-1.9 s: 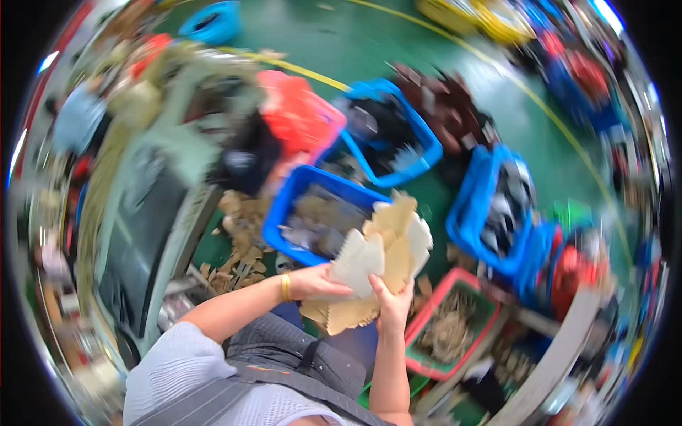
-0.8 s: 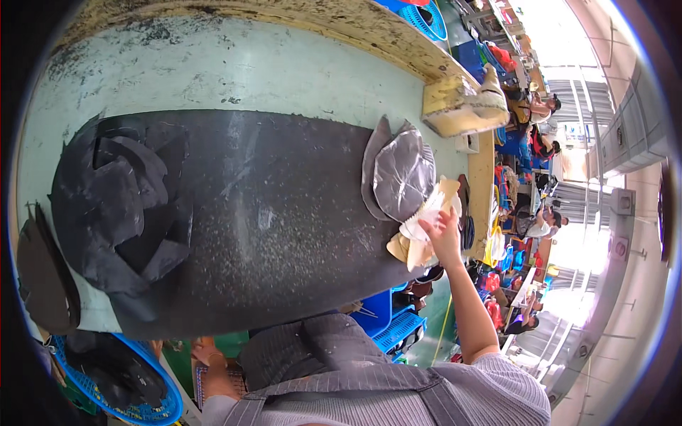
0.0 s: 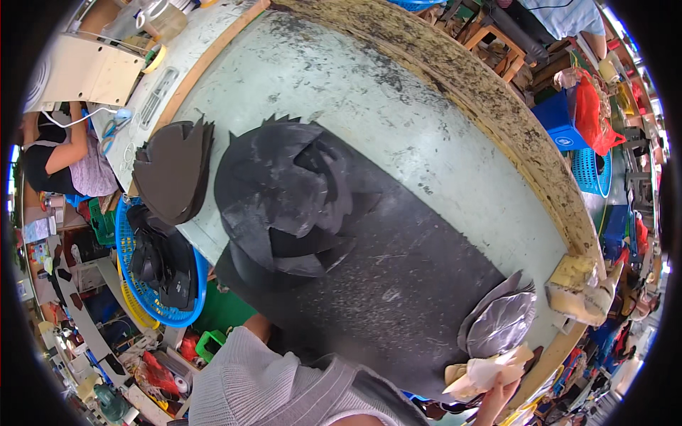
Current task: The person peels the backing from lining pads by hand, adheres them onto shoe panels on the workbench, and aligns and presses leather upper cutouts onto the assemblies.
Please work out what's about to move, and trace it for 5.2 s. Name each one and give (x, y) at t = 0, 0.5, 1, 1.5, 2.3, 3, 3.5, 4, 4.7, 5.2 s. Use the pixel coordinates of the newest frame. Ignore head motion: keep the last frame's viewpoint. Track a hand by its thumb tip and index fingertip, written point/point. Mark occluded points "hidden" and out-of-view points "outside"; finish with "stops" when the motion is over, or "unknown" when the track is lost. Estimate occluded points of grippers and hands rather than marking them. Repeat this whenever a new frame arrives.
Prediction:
stack of tan and white lining pads: (485, 376) (476, 369) (477, 391) stops
white serrated lining pad: hidden (506, 352) (494, 369) (437, 389) (373, 401) (397, 393) (392, 390) (369, 422) (369, 414) (385, 397)
black shoe panel: hidden hidden (289, 139) (371, 330) stops
left hand: (255, 315)/(249, 311) (255, 288)/(246, 288) (225, 171)/(231, 167) (401, 396)/(413, 382) (374, 414)/(387, 413) (390, 411)/(400, 403) (393, 409)/(403, 408) (367, 419)/(371, 425) outside/(375, 409) (372, 410)/(385, 402)
right hand: (501, 375)/(515, 365) (506, 368)/(520, 357) (497, 384)/(512, 372) (414, 386)/(425, 389) (383, 415)/(390, 423) (399, 409)/(408, 411) (401, 405)/(409, 405) (405, 420)/(388, 391) (383, 412)/(384, 421) (384, 411)/(390, 414)

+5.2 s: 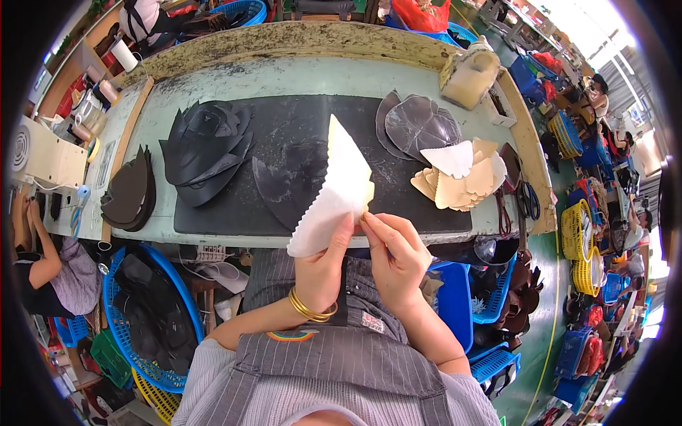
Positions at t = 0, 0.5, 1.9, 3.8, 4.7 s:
white serrated lining pad: (337, 192) (363, 226) (318, 190) (313, 201) (313, 203)
brown leather upper cutout: hidden hidden hidden (379, 113) (414, 122)
left hand: (344, 221)/(351, 208) (353, 252)/(356, 237) (326, 216)/(328, 206) (274, 239)/(279, 210) (275, 205)/(280, 193)
right hand: (367, 226)/(370, 217) (396, 231)/(403, 225) (383, 229)/(392, 217) (357, 178)/(366, 166) (398, 154)/(412, 153)

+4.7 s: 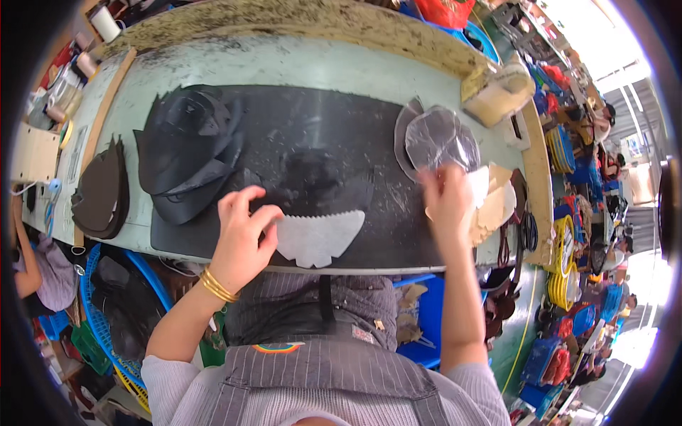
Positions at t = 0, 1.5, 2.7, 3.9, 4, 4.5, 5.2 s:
white serrated lining pad: (318, 236) (292, 234) (292, 234) hidden hidden hidden hidden
brown leather upper cutout: (441, 143) (372, 248) (360, 277) (321, 212) (334, 218) (330, 215) (314, 207)
black shoe panel: hidden hidden hidden hidden hidden (197, 128) (176, 135)
left hand: (269, 225)/(276, 213) (377, 270)/(371, 265) (307, 269)/(345, 282) (267, 189)/(264, 163) (298, 195)/(309, 168) (340, 234)/(349, 190) (155, 188)/(159, 167)
right hand: (416, 177)/(432, 178) (404, 259)/(400, 256) (412, 264)/(373, 250) (357, 207)/(357, 195) (355, 208)/(356, 197) (381, 207)/(385, 210) (296, 217)/(299, 201)

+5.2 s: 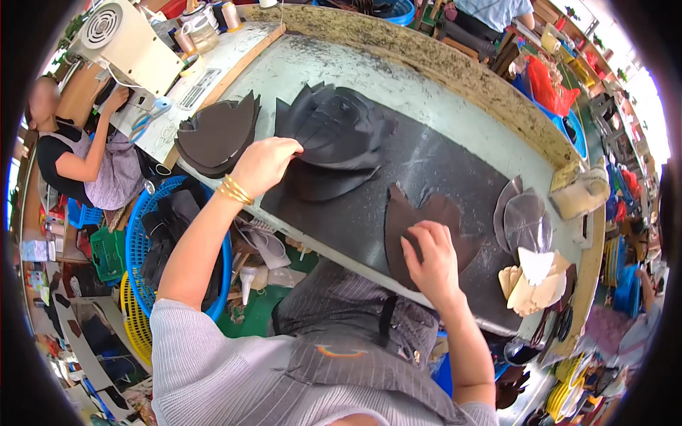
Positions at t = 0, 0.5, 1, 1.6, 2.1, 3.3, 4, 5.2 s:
black shoe panel: (330, 128) (410, 179) (437, 230) stops
white serrated lining pad: (536, 264) (536, 264) (536, 264) (522, 287) (501, 242) (401, 312) (416, 258) (402, 238)
brown leather upper cutout: hidden hidden (528, 224) (528, 224) (528, 224) (528, 224) (528, 224) (459, 229)
left hand: (288, 162)/(301, 146) (397, 225)/(403, 217) (273, 108)/(265, 97) (496, 266)/(499, 254) (469, 272)/(476, 266) (427, 277)/(413, 290) (398, 243)/(400, 229) (455, 254)/(462, 249)
right hand: (409, 239)/(416, 228) (441, 214)/(427, 211) (470, 274)/(469, 272) (550, 299)/(550, 285) (478, 288)/(500, 273) (449, 366)/(457, 354) (433, 258)/(448, 250) (462, 264)/(472, 246)

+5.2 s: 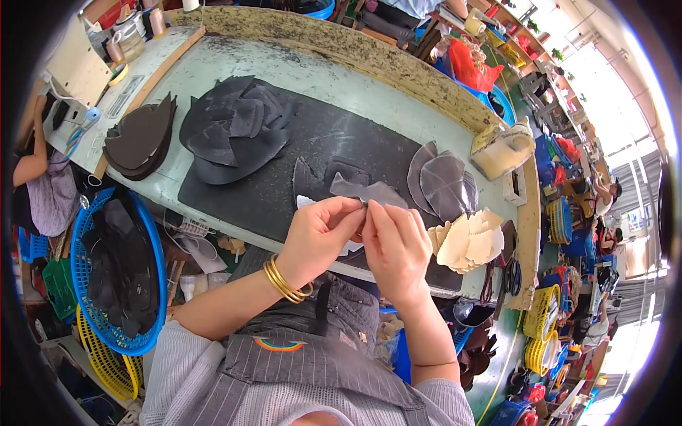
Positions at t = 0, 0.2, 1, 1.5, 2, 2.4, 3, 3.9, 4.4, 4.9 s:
brown leather upper cutout: (369, 195) (336, 198) (346, 293) (370, 295) (347, 220) (342, 218) (341, 218) (345, 215) (330, 210) (330, 210)
black shoe panel: hidden hidden hidden hidden hidden hidden hidden hidden (237, 120) (319, 110)
left hand: (361, 213)/(370, 210) (361, 232)/(369, 227) (347, 242)/(354, 252) (372, 355)/(376, 328) (311, 183)/(314, 182) (305, 189)/(299, 175) (302, 186)/(304, 163) (349, 236)/(362, 209) (184, 135)/(196, 122) (315, 180)/(337, 160)
right hand: (373, 224)/(376, 202) (380, 232)/(385, 218) (398, 293)/(404, 285) (415, 289)/(380, 277) (395, 215)/(383, 205) (375, 215)/(371, 215) (370, 220)/(369, 215) (393, 203)/(402, 208) (328, 227)/(351, 201) (467, 261)/(464, 257)

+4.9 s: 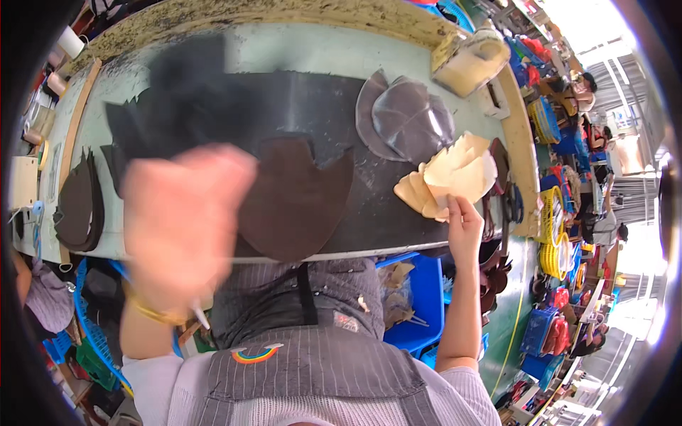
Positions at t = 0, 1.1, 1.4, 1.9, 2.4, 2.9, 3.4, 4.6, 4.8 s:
black shoe panel: (181, 106) (262, 228) stops
white serrated lining pad: (460, 173) (295, 230) (361, 254) (313, 324) (357, 275) (287, 246) (293, 212) (260, 248) (251, 262)
left hand: (207, 200)/(217, 165) (319, 257)/(329, 238) (327, 303)/(329, 299) (306, 322)/(308, 317) (292, 283)/(291, 263) (282, 298)/(286, 296) (292, 288)/(289, 285) (308, 314)/(306, 332) (306, 328)/(304, 338)
right hand: (452, 199)/(448, 194) (343, 250)/(347, 246) (377, 213)/(351, 217) (364, 319)/(373, 292) (380, 269)/(399, 238) (321, 314)/(326, 307) (319, 291)/(338, 254) (321, 289)/(314, 279) (308, 297)/(306, 296)

